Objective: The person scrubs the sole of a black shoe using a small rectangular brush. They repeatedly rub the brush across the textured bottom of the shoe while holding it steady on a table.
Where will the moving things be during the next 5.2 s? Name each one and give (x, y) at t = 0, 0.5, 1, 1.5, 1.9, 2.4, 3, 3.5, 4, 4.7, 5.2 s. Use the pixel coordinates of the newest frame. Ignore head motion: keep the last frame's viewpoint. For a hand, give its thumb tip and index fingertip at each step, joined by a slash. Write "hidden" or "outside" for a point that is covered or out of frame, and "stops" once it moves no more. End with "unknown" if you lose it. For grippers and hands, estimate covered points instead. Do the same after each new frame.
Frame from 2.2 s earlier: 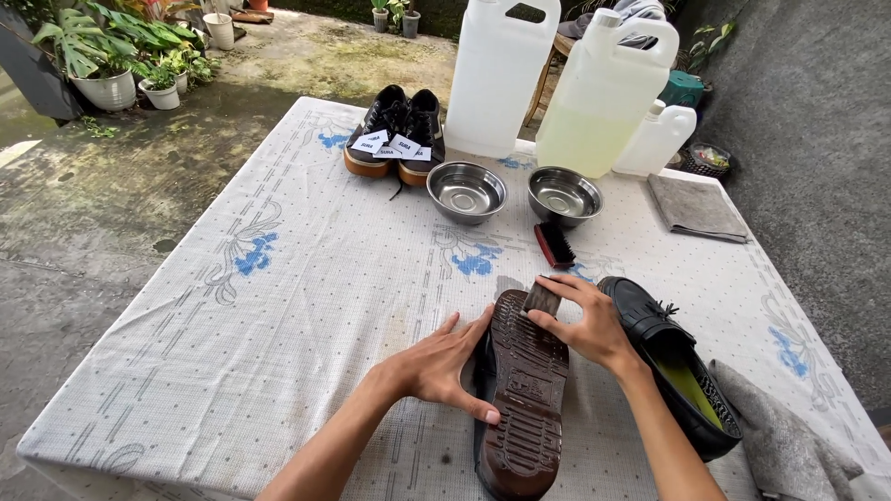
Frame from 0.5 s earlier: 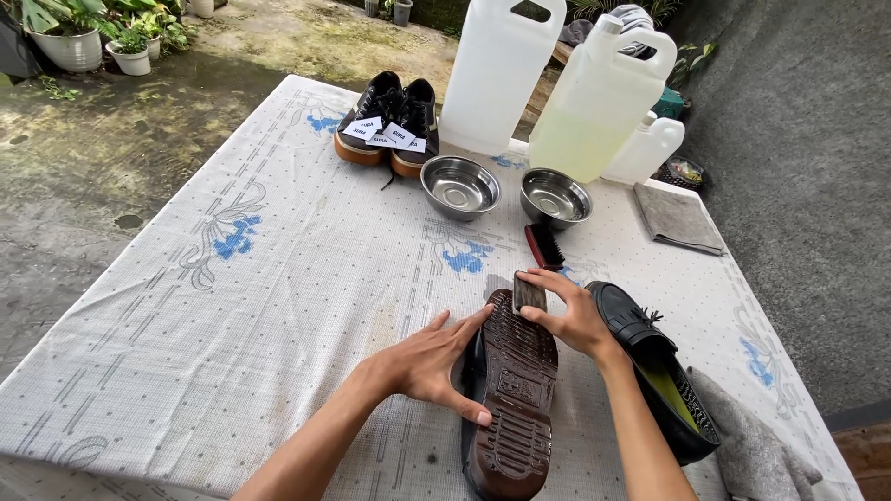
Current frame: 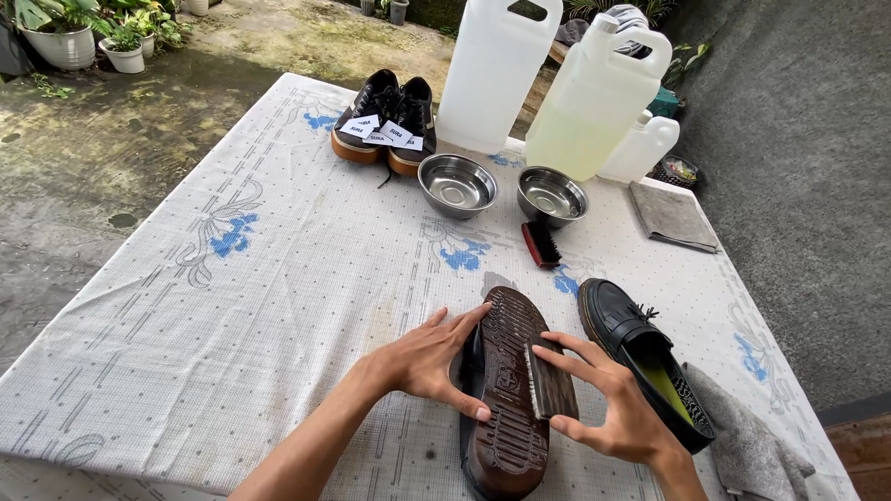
small rectangular wooden scrub brush: (551, 379) (513, 284) (525, 372) (514, 331) (531, 426) (514, 354) (504, 435) (504, 462) (528, 408) (549, 357) (545, 480)
left hand: (489, 418)/(492, 299) (488, 417)/(489, 299) (486, 423)/(490, 300) (484, 421)/(489, 297) (487, 423)/(488, 300) (479, 426)/(488, 296) (472, 427)/(488, 300) (475, 429)/(489, 300) (475, 429)/(489, 300) (491, 426)/(492, 296) (488, 425)/(496, 302)
right hand: (550, 421)/(534, 351) (504, 290)/(500, 267) (515, 411)/(507, 343) (506, 366)/(503, 308) (523, 478)/(514, 394) (500, 386)/(504, 324) (490, 485)/(485, 396) outside/(482, 430) (525, 454)/(516, 376) (539, 393)/(542, 333) outside/(533, 453)

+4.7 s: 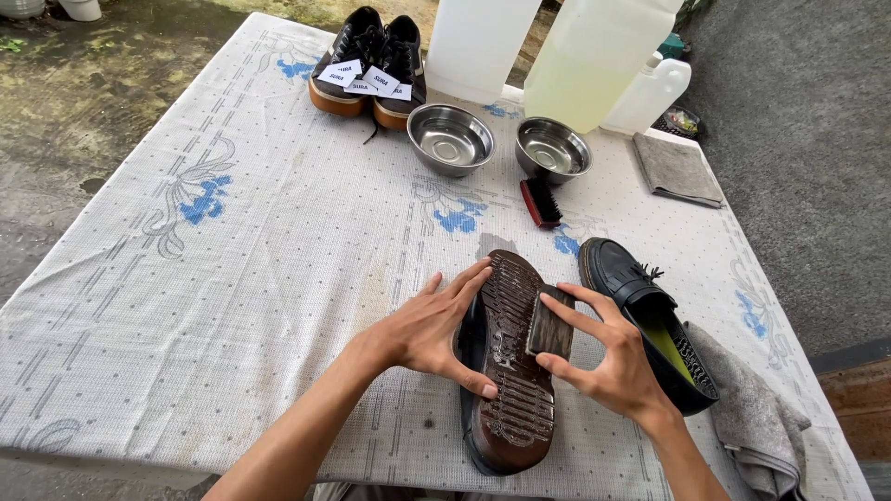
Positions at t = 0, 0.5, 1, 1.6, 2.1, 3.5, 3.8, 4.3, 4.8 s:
small rectangular wooden scrub brush: (551, 323) (550, 453) (539, 317) (556, 426) (553, 347) (520, 434) (528, 374) (521, 344) (511, 328)
right hand: (541, 360)/(543, 298) outside/(536, 423) (524, 347)/(533, 289) (546, 484)/(538, 388) (543, 386)/(542, 319) (501, 490)/(507, 399) (516, 415)/(515, 340) (510, 388)/(502, 317) (505, 370)/(494, 300)

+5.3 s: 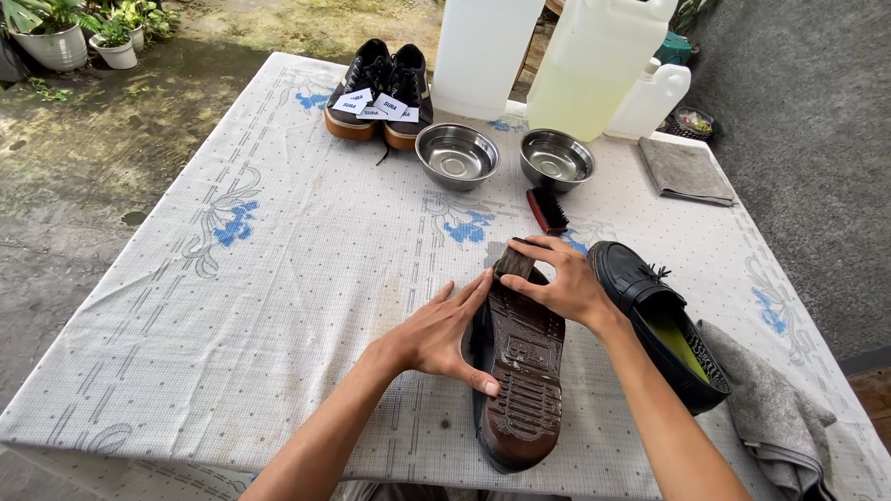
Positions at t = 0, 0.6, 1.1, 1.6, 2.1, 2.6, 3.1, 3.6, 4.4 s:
black loafer with brown sole: (521, 365) (519, 366) (520, 365) (514, 362) (518, 363) (521, 363) (519, 360) (534, 345) (552, 297)
small rectangular wooden scrub brush: (515, 264) (516, 263) (513, 256) (513, 296) (537, 337) (530, 267) (549, 291) (584, 293) (612, 237)
left hand: (505, 404)/(491, 271) (507, 404)/(489, 274) (504, 403)/(484, 274) (492, 388)/(491, 264) (496, 391)/(494, 266) (497, 395)/(496, 271) (502, 393)/(497, 270) (532, 335)/(519, 243) (544, 311)/(564, 201)
right hand: (505, 282)/(509, 243) (507, 285)/(510, 245) (504, 274)/(507, 237) (512, 330)/(499, 272) (534, 375)/(516, 309) (521, 283)/(524, 245) (539, 309)/(546, 265) (571, 330)/(592, 258) (571, 279)/(612, 207)

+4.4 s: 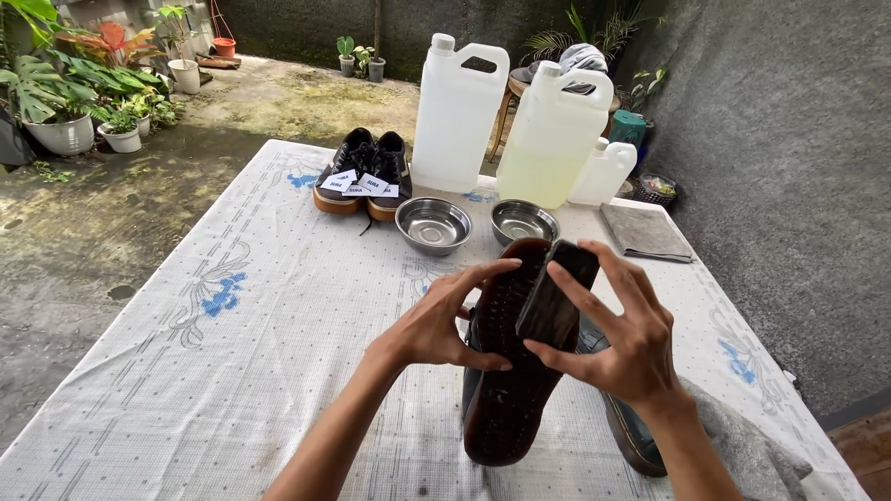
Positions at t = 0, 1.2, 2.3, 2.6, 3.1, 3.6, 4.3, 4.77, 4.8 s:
black loafer with brown sole: (512, 352) (506, 341) (504, 352) (507, 355) (502, 354) (504, 354) (497, 353) (490, 345) (490, 347)
small rectangular wooden scrub brush: (557, 295) (545, 265) (507, 300) (540, 285) (522, 317) (561, 320) (542, 321) (488, 336) (502, 332)
left hand: (506, 366)/(517, 265) (500, 356)/(488, 237) (498, 368)/(482, 243) (501, 373)/(482, 245) (495, 379)/(483, 252) (504, 377)/(493, 256) (488, 368)/(480, 253) (475, 359)/(470, 260) (474, 363)/(469, 260)
right hand: (527, 334)/(553, 268) (503, 286)/(559, 233) (464, 323)/(525, 263) (494, 299)/(571, 253) (478, 329)/(552, 288) (521, 321)/(588, 297) (500, 332)/(568, 294) (452, 355)/(521, 307) (457, 354)/(529, 306)

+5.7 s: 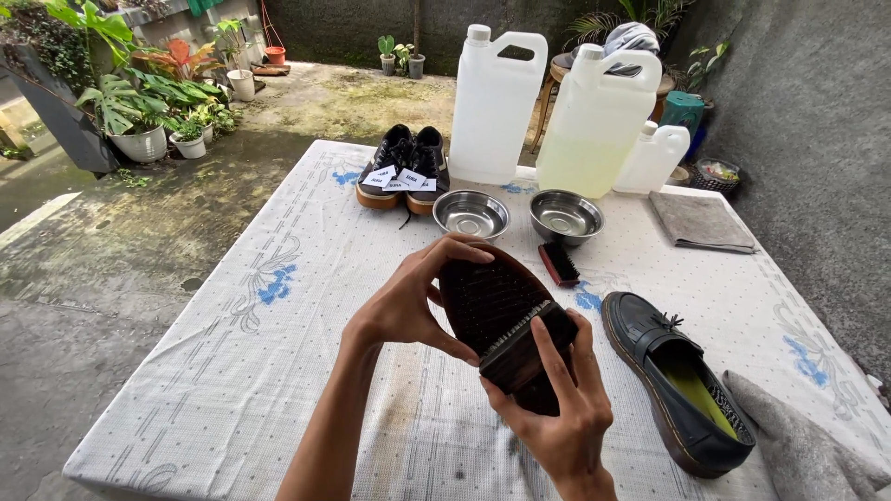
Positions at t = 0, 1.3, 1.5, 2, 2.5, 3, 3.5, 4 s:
black loafer with brown sole: (504, 324) (529, 353) (522, 353) (531, 357) (529, 357) (533, 364) stops
small rectangular wooden scrub brush: (526, 348) (511, 357) (558, 336) (509, 374) (539, 324) (490, 370) (524, 309) (475, 343)
left hand: (478, 358)/(489, 260) (475, 379)/(492, 294) (474, 383)/(492, 296) (472, 386)/(486, 295) (468, 397)/(489, 303) (468, 394)/(494, 302) (474, 390)/(492, 301) (471, 378)/(478, 276)
right hand: (488, 377)/(541, 324) (482, 392)/(507, 325) (526, 358)/(565, 307) (481, 413)/(502, 345) (510, 351)/(547, 297) (467, 411)/(478, 345) (495, 335)/(530, 281) (445, 380)/(470, 309)

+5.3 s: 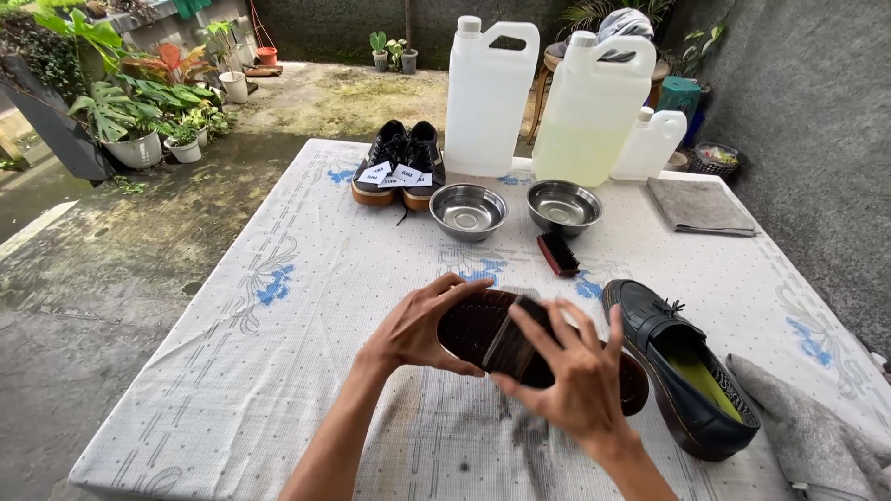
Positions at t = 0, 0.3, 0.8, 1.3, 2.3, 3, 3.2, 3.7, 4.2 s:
black loafer with brown sole: (539, 351) (536, 351) (530, 350) (529, 351) (531, 348) (529, 349) (529, 350) (523, 343) (506, 352)
small rectangular wooden scrub brush: (517, 340) (518, 365) (573, 338) (554, 355) (612, 354) (608, 352) (618, 353) (616, 361) (614, 379)
left hand: (481, 372)/(489, 280) (475, 379)/(480, 288) (476, 384)/(477, 293) (467, 385)/(482, 295) (466, 384)/(482, 292) (463, 387)/(480, 293) (463, 386)/(479, 295) (458, 373)/(470, 289) (441, 371)/(457, 293)
right hand: (490, 379)/(514, 308) (496, 410)/(511, 335) (545, 375)/(572, 310) (548, 397)/(543, 330) (590, 395)/(606, 327) (589, 392)/(593, 326) (601, 392)/(609, 324) (606, 402)/(616, 330) (598, 422)/(611, 343)

